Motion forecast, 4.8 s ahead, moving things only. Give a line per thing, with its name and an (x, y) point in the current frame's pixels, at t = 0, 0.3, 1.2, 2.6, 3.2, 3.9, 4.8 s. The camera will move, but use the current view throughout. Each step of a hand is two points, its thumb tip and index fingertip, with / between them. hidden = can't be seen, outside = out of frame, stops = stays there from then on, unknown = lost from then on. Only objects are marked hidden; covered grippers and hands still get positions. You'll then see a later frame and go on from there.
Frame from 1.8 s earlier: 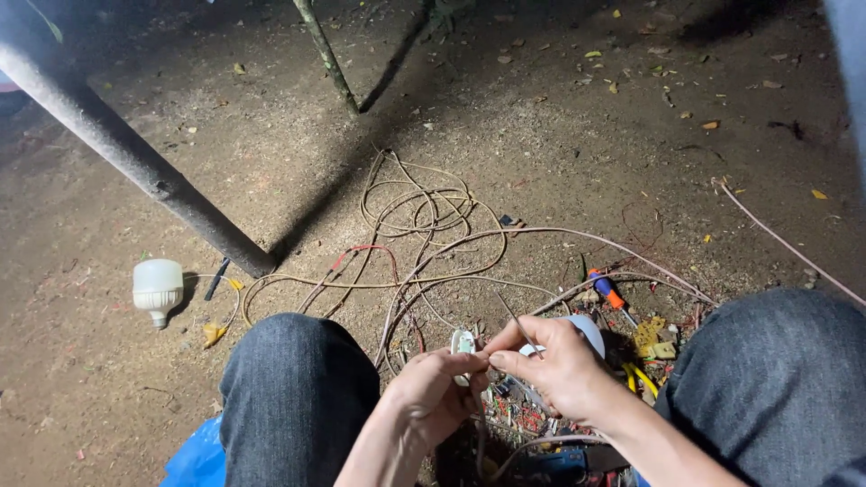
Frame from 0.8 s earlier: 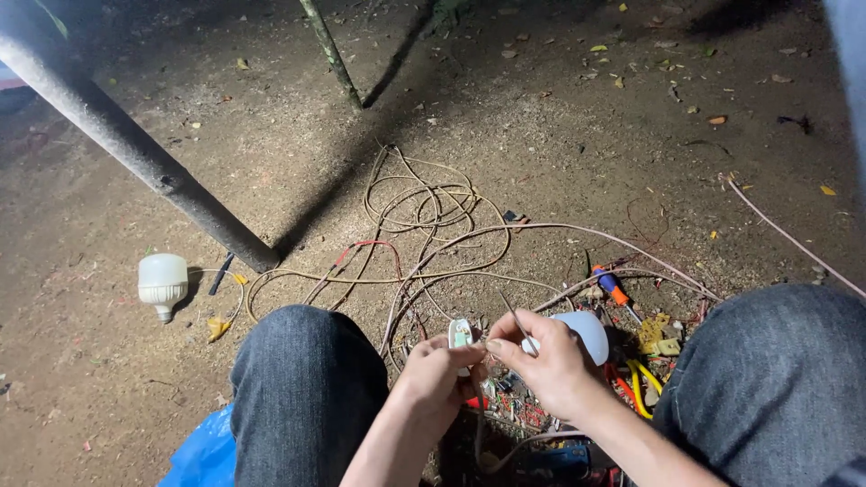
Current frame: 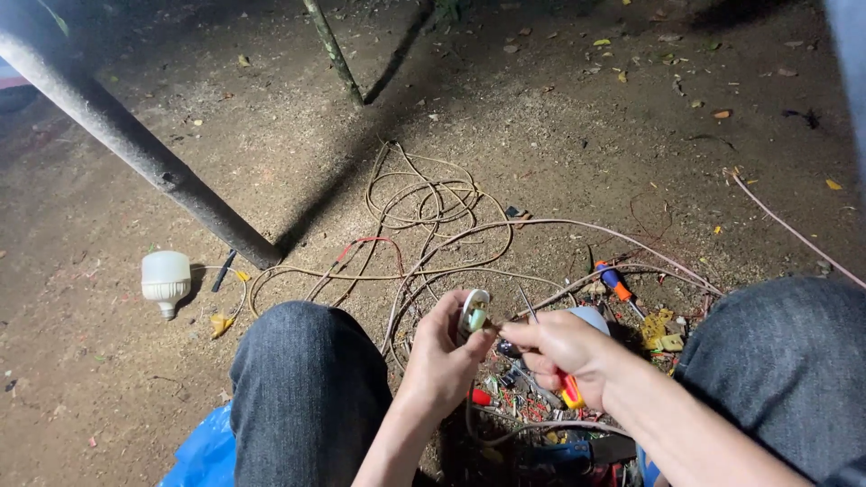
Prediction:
white and green inline switch with cord: (474, 314) (463, 285) (458, 291) (468, 309) (465, 306) (460, 306) (464, 312)
red and yellow screwdriver: (559, 365) (550, 341) (534, 293) (557, 351) stops
left hand: (492, 331)/(489, 304) (478, 300)/(475, 288) (468, 284)/(471, 289) (484, 322)/(475, 314) (482, 309)/(479, 295) (478, 307)/(472, 298) (487, 325)/(480, 300)
right hand: (510, 330)/(518, 344) (496, 290)/(502, 306) (483, 284)/(480, 276) (501, 316)/(504, 310) (500, 297)/(508, 326) (497, 297)/(496, 304) (495, 315)/(495, 312)

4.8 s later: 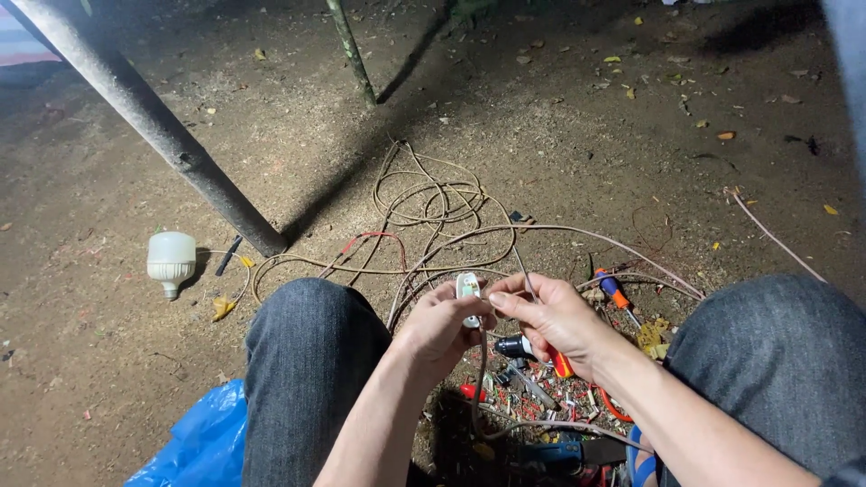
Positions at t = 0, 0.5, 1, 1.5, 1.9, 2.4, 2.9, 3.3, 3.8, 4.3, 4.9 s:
white and green inline switch with cord: (468, 294) (473, 297) (484, 301) (476, 310) (472, 297) (478, 298) (476, 307) (480, 300) (467, 295) (479, 301) (471, 309)
red and yellow screwdriver: (548, 334) (548, 335) (543, 348) (537, 321) (545, 343) (543, 351) (516, 317) (529, 306) (548, 326) (544, 348) (533, 323)
left hand: (490, 305)/(483, 284) (493, 311)/(484, 291) (496, 318)/(496, 289) (491, 309)/(494, 307) (486, 304)/(473, 287) (494, 309)/(474, 277) (482, 308)/(487, 307) (488, 304)/(495, 294) (480, 302)/(466, 283) (488, 317)/(468, 272) (483, 326)/(471, 305)
right hand: (497, 295)/(497, 295) (502, 303)/(506, 309) (507, 275)/(525, 340) (499, 299)/(509, 323) (508, 275)/(523, 304) (495, 306)/(509, 331) (495, 304)/(508, 323) (498, 289)/(503, 305) (502, 284)/(515, 317) (505, 311)/(507, 329) (498, 327)/(509, 339)

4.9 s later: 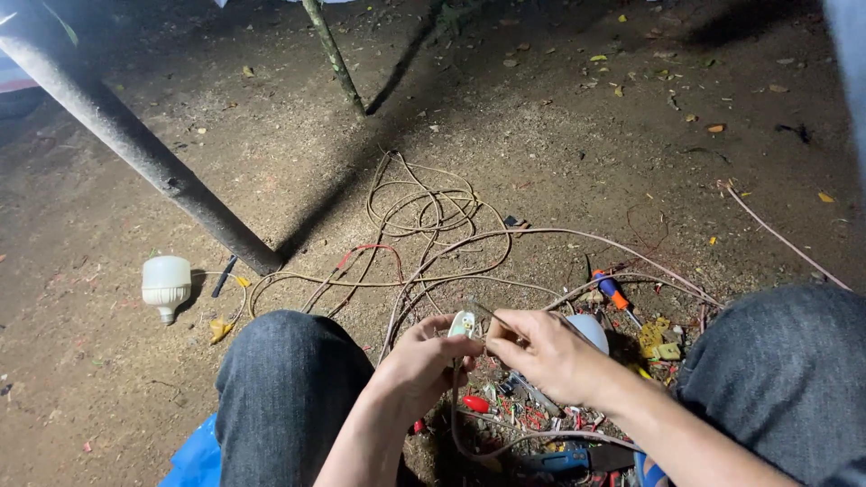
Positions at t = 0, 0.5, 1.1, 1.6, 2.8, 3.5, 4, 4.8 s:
white and green inline switch with cord: (461, 327) (464, 319) (448, 316) (469, 318) (465, 319) (460, 322) (470, 316) (468, 320)
red and yellow screwdriver: (525, 341) (531, 331) (553, 354) (538, 367) (521, 325) (524, 341) (536, 362) (518, 336)
left hand: (473, 346)/(462, 323) (474, 328)/(480, 316) (465, 330)/(444, 306) (479, 335)/(464, 278) (473, 321)/(480, 311) (475, 330)/(472, 315) (486, 336)/(464, 294) (471, 319)/(486, 323)
right hand: (489, 346)/(501, 359) (494, 324)/(493, 328) (502, 311)/(504, 334) (497, 330)/(508, 343) (494, 313)/(501, 330) (492, 321)/(495, 334) (493, 316)/(506, 359) (482, 321)/(471, 341)

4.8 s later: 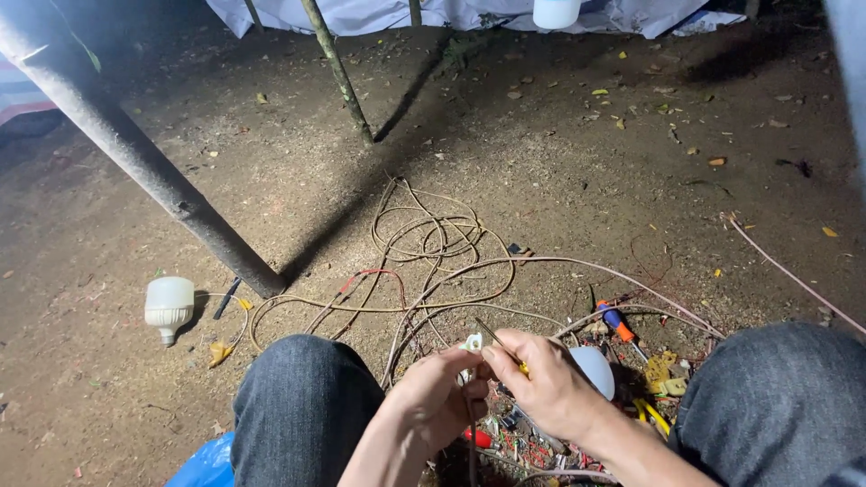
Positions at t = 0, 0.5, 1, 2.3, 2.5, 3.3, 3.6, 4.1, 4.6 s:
red and yellow screwdriver: (522, 367) (537, 388) (536, 371) (534, 371) (530, 370) (521, 374) (531, 377) (542, 363) (553, 406)
left hand: (475, 349)/(490, 353) (475, 365)/(457, 336) (487, 372)/(461, 333) (474, 362)/(477, 342) (471, 361)/(471, 358) (484, 367)/(484, 368) (478, 361)/(485, 365) (485, 352)/(490, 349) (494, 363)/(472, 327)
right hand: (486, 351)/(475, 371) (495, 362)/(508, 377) (508, 373)/(513, 377) (498, 369)/(495, 365) (495, 374)/(493, 371) (500, 366)/(497, 369) (500, 363)/(498, 366) (505, 362)/(502, 361) (506, 341)/(512, 389)

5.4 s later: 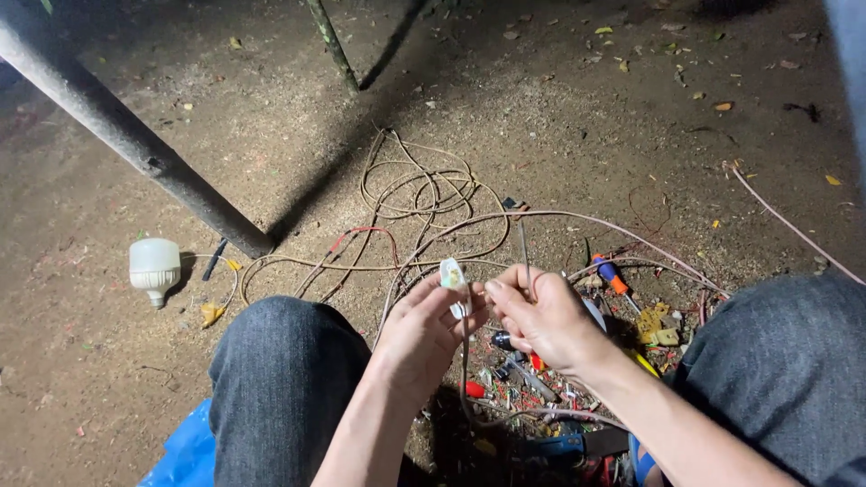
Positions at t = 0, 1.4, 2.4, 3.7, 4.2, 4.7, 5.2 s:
white and green inline switch with cord: (455, 283) (446, 287) (455, 305) (451, 310) (453, 311) (459, 316) (481, 309)
red and yellow screwdriver: (532, 314) (548, 316) (524, 320) (533, 326) (535, 323) (543, 354) (556, 332)
left hand: (454, 287)/(464, 272) (463, 295)/(457, 266) (473, 317)/(472, 290) (482, 328)/(478, 302) (477, 322)/(472, 294) (492, 333)/(475, 295) (490, 323)/(502, 338)
right hand: (489, 293)/(491, 301) (506, 284)/(502, 291) (492, 308)/(494, 324) (499, 321)/(507, 326) (501, 317)/(504, 326) (494, 322)/(500, 348) (511, 306)/(516, 325)

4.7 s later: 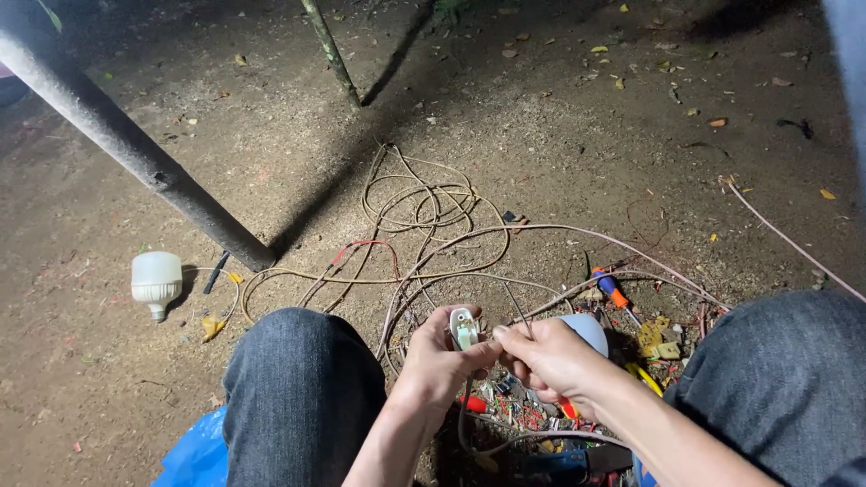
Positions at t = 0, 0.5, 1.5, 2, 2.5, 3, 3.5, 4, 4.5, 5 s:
white and green inline switch with cord: (464, 330) (485, 324) (481, 320) (472, 326) (470, 323) (464, 312) (450, 306) (448, 307) (454, 311) (463, 312)
red and yellow screwdriver: (547, 368) (559, 346) (542, 369) (528, 342) (531, 343) (545, 360) (550, 364) (553, 369) (542, 368) (537, 370)
left hand: (496, 347)/(479, 309) (494, 337)/(506, 352) (488, 327)/(496, 349) (476, 334)/(476, 338) (474, 327)/(478, 349) (472, 331)/(473, 322) (458, 322)/(453, 304) (456, 324)/(454, 304) (464, 330)/(458, 311) (480, 327)/(469, 306)
right hand: (498, 337)/(504, 363) (515, 320)/(519, 340) (500, 334)/(508, 350) (497, 350)/(503, 355) (503, 355)/(500, 352) (497, 335)/(496, 335) (517, 309)/(509, 325) (514, 320)/(521, 335) (505, 307)/(495, 337) (500, 332)/(502, 344)

